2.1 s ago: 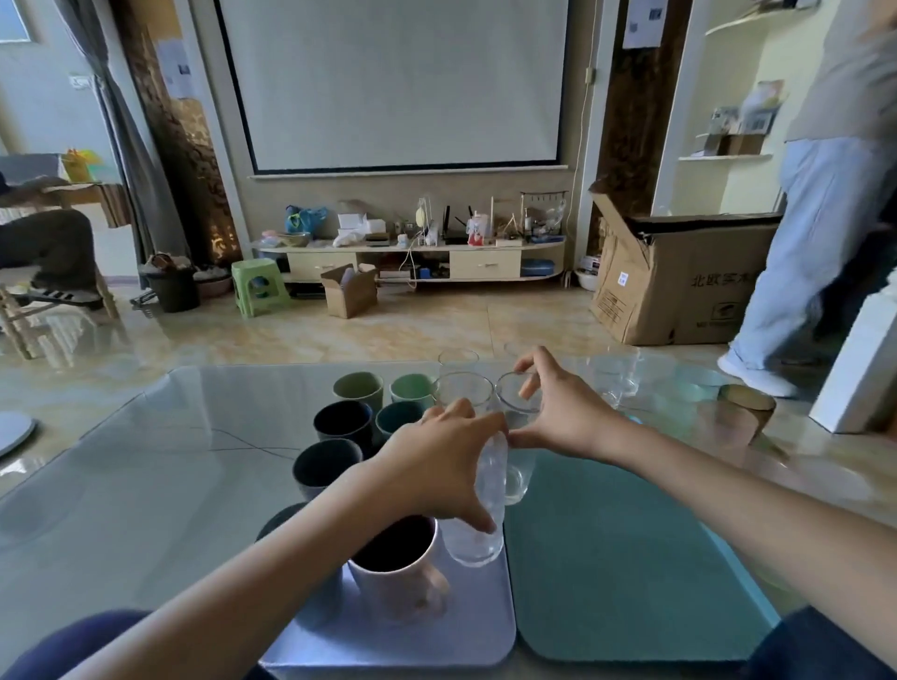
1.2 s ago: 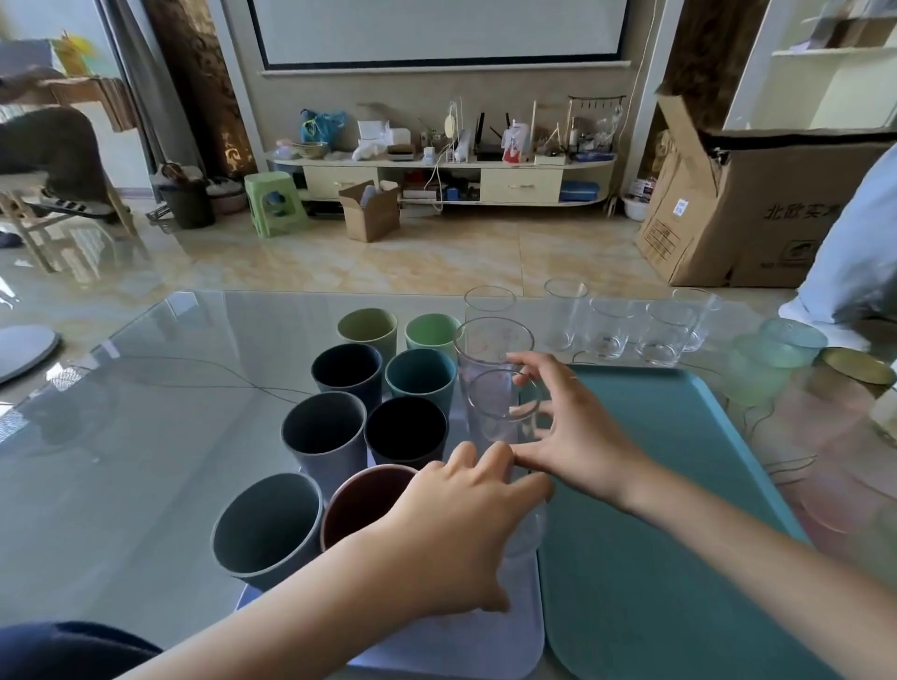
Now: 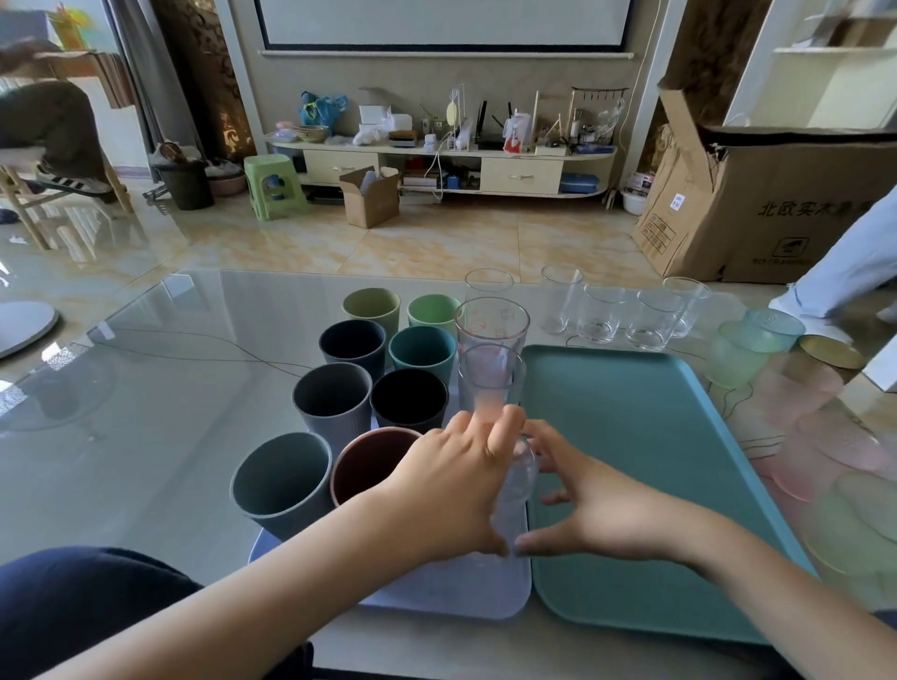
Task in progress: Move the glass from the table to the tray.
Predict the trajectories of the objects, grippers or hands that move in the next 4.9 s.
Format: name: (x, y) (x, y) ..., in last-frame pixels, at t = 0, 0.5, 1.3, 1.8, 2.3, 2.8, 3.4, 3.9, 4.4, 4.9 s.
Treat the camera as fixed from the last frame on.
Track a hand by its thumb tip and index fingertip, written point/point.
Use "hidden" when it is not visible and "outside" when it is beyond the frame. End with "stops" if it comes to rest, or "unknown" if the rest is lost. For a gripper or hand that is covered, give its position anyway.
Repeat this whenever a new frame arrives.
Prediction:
frosted clear tumbler: (505, 480) (486, 497) stops
pink mug: (378, 480) (389, 499) stops
gray-green cup: (287, 488) (287, 488) (287, 488) (287, 488) (287, 488) (287, 488) (293, 502) (288, 499) stops
left hand: (514, 545)/(520, 420) (392, 509)/(417, 418) (390, 423)/(403, 418) (401, 420)/(406, 415) (400, 419)/(401, 414) (405, 424)/(405, 413) (355, 432)/(333, 429) (351, 449)/(344, 442) (348, 449)/(334, 447) (362, 450)/(348, 454)
right hand: (503, 540)/(495, 424) (488, 529)/(493, 437) (486, 540)/(487, 444) (484, 540)/(486, 444) (486, 540)/(485, 444) (491, 542)/(486, 446) (499, 548)/(487, 460) stops

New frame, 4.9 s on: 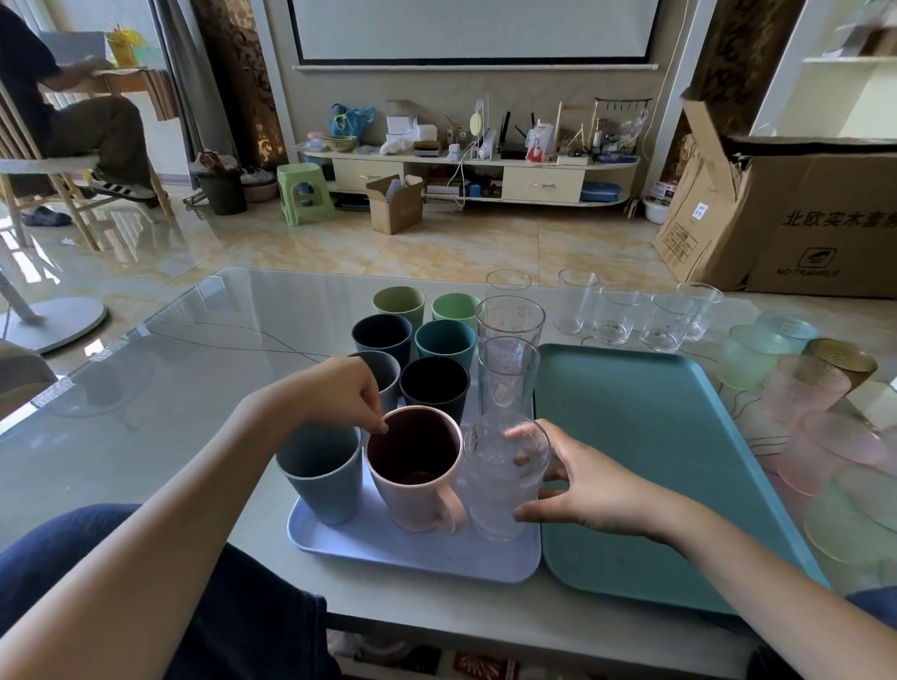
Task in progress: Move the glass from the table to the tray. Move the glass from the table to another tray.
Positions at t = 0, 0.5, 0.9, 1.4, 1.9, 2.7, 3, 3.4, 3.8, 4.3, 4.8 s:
frosted clear tumbler: (505, 475) (505, 474) (505, 474) (505, 474) (470, 441) (432, 386) (431, 384) stops
tall clear glass: (507, 379) (507, 379) (507, 379) (506, 378) (477, 357) (438, 313) stops
pink mug: (416, 468) (416, 468) (416, 468) (415, 467) (389, 437) (362, 386) stops
gray-green cup: (322, 470) (322, 470) (322, 470) (322, 464) (303, 434) (287, 388) stops
lavender tray: (430, 433) (430, 433) (430, 433) (429, 431) (403, 404) (377, 362) (375, 365) stops
teal tray: (653, 456) (653, 456) (653, 456) (653, 456) (653, 456) (653, 456) (653, 456) (653, 456) (649, 465) (610, 451) (609, 451)
left hand: (390, 426)/(378, 428) (343, 353)/(331, 372) (295, 484)/(300, 493) (298, 482)/(306, 489) (283, 461)/(289, 457) (272, 423)/(271, 425) (260, 449)/(262, 445) (380, 479)/(385, 483) (540, 478)/(540, 432) (509, 449)/(506, 416) (509, 373)/(503, 358)
right hand: (511, 514)/(501, 440) (553, 488)/(552, 477) (560, 544)/(583, 577) (515, 562)/(515, 596) (488, 527)/(476, 575) (454, 462)/(444, 483) (454, 449)/(447, 474) (594, 457)/(577, 456) (676, 518)/(662, 477) (632, 492)/(612, 457) (580, 300)/(586, 273)

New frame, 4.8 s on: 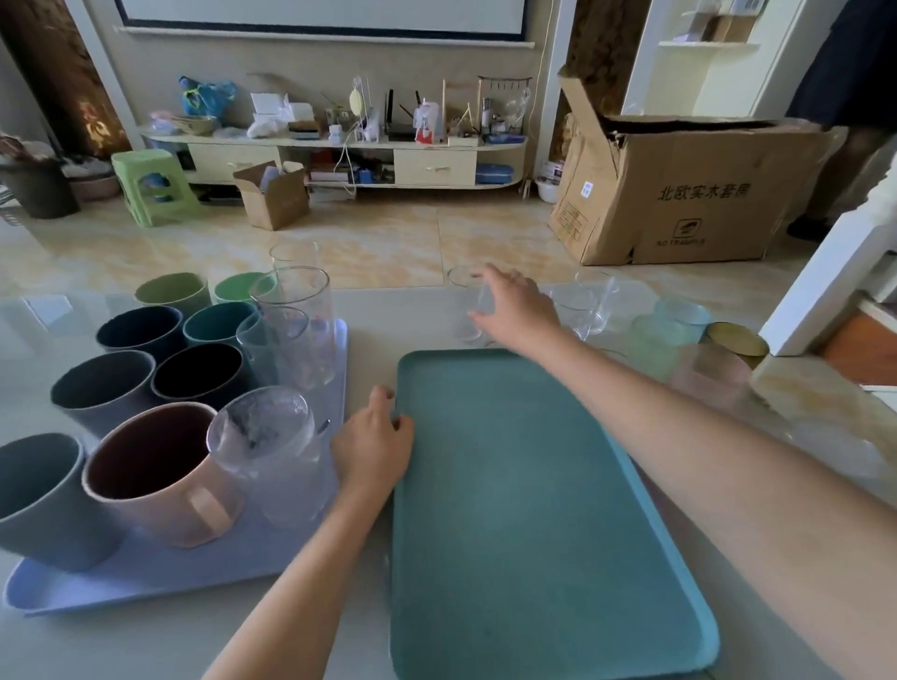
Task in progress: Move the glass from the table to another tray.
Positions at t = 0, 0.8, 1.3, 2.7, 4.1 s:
clear glass with dark rim: (468, 303) (439, 348) (423, 352) (434, 348) (434, 348)
small clear glass: (513, 319) (513, 319) (513, 319) (511, 314) (429, 407)
left hand: (395, 410)/(388, 389) (395, 407)/(392, 393) (393, 410)/(392, 398) (394, 406)/(391, 394) (400, 440)/(399, 439)
right hand: (470, 310)/(475, 274) (416, 352)/(417, 300) (402, 355)/(398, 306) (493, 327)/(496, 281) (411, 424)/(444, 353)

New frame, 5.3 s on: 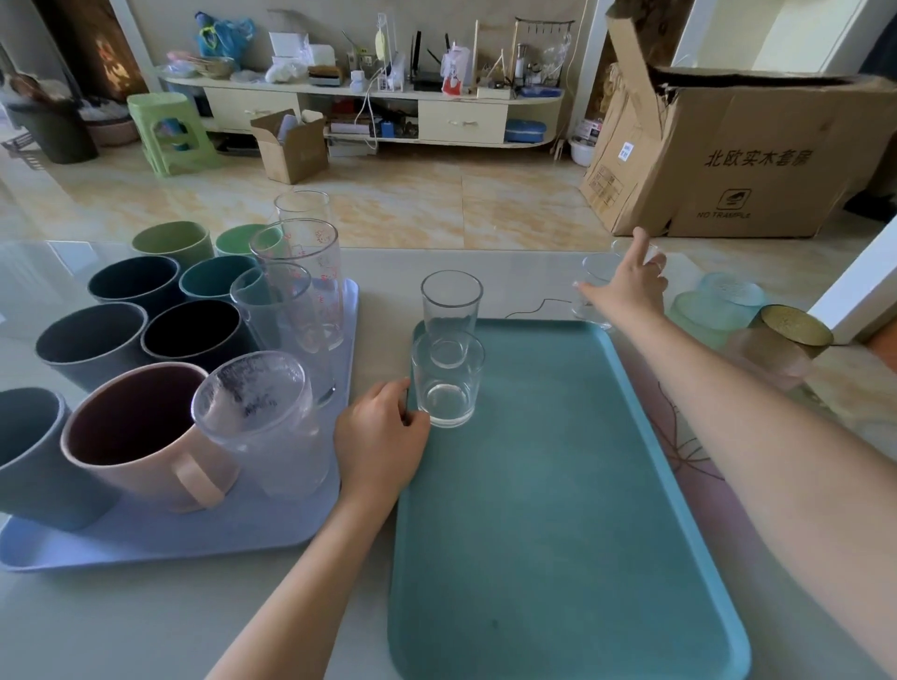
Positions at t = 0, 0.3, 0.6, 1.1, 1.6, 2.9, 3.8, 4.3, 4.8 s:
wide clear glass: (600, 292) (596, 287) (607, 280) (528, 458) (488, 445) (456, 401) stops
clear glass: (629, 274) (629, 274) (629, 274) (629, 274) (629, 274) (630, 273) (616, 283) (583, 366) (478, 474)
left hand: (411, 411)/(406, 415) (411, 409)/(407, 406) (411, 408)/(407, 402) (402, 456)/(415, 408) (399, 453)/(415, 401) (410, 414)/(414, 395) (412, 409)/(419, 380) (411, 423)/(424, 394) (407, 463)/(412, 410)
right hand: (579, 284)/(634, 236) (580, 284)/(621, 232) (585, 279)/(632, 215) (501, 476)/(539, 370) (456, 476)/(517, 391) (608, 282)/(635, 241) (596, 279)/(610, 245) (568, 371)/(589, 289) (452, 514)/(448, 397)

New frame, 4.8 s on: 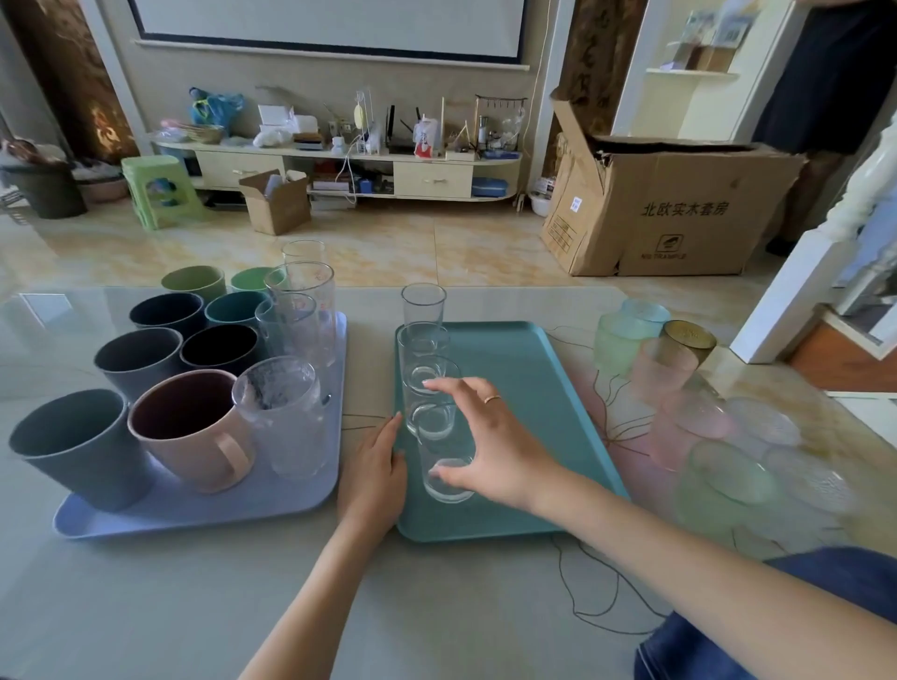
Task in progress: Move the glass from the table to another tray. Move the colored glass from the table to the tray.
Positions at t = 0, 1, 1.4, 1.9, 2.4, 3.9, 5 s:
clear glass: (448, 451) (434, 456) (434, 455) (429, 454) (423, 460) stops
pink frosted glass: (688, 429) (688, 429) (688, 429) (688, 429) (688, 429) (527, 313) (471, 326)
green frosted glass: (722, 488) (722, 488) (722, 488) (722, 488) hidden (640, 396) (532, 414)
left hand: (393, 449)/(395, 408) (396, 451)/(403, 408) (398, 448)/(401, 413) (388, 491)/(390, 441) (399, 501)/(395, 482) (530, 311)/(525, 313) (468, 325)/(468, 322)
right hand: (428, 469)/(422, 383) (408, 443)/(443, 371) (431, 425)/(460, 366) (618, 469)/(609, 440) (619, 436)/(596, 419) (655, 365)/(658, 362) (557, 396)/(555, 400)

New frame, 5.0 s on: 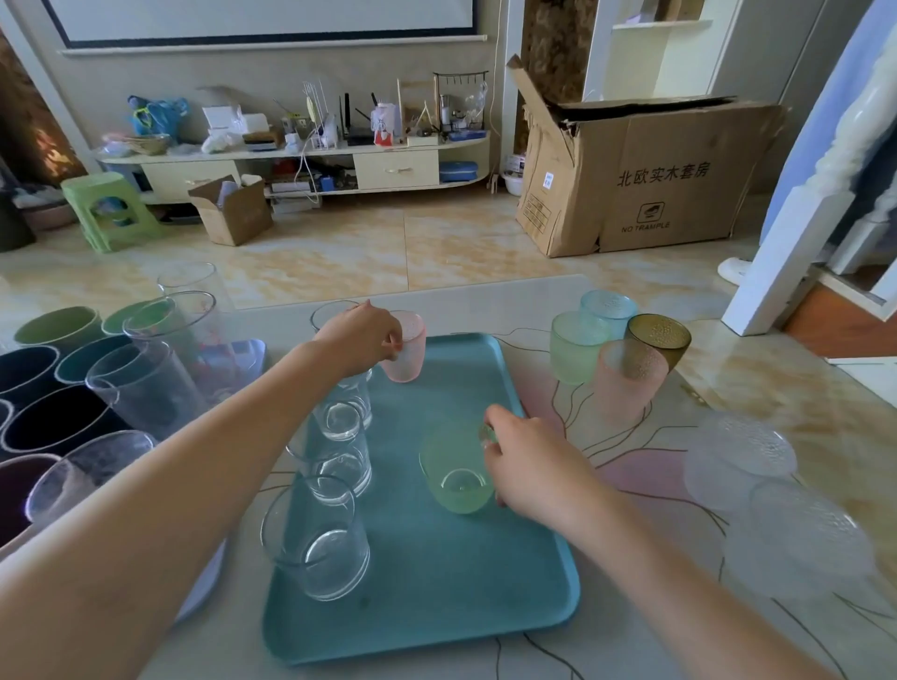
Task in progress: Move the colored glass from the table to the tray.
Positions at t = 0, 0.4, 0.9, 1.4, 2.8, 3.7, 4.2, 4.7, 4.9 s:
green frosted glass: (460, 464) (453, 474) (456, 468) (469, 429) hidden (404, 395) stops
green frosted glass: (577, 348) (577, 348) (577, 348) (577, 348) (577, 348) (508, 377) (427, 447) (415, 438) (415, 438)
peach frosted glass: (628, 381) (628, 381) (628, 381) (628, 381) (627, 381) (566, 380) (495, 432) (446, 505) (435, 523)
left hand: (395, 346)/(398, 341) (385, 336)/(392, 343) (390, 349)/(400, 319) (471, 390)/(457, 394) (516, 330)/(531, 313) (499, 368)/(496, 364) (425, 452)/(428, 438) (343, 443)/(349, 434) (338, 448)/(344, 451)
right hand: (490, 436)/(491, 440) (492, 442)/(483, 443) (496, 441)/(480, 436) (498, 407)/(490, 407) (668, 355)/(639, 342) (595, 373)/(578, 379) (518, 437)/(498, 440) (477, 516)/(452, 519) (469, 547)/(446, 547)

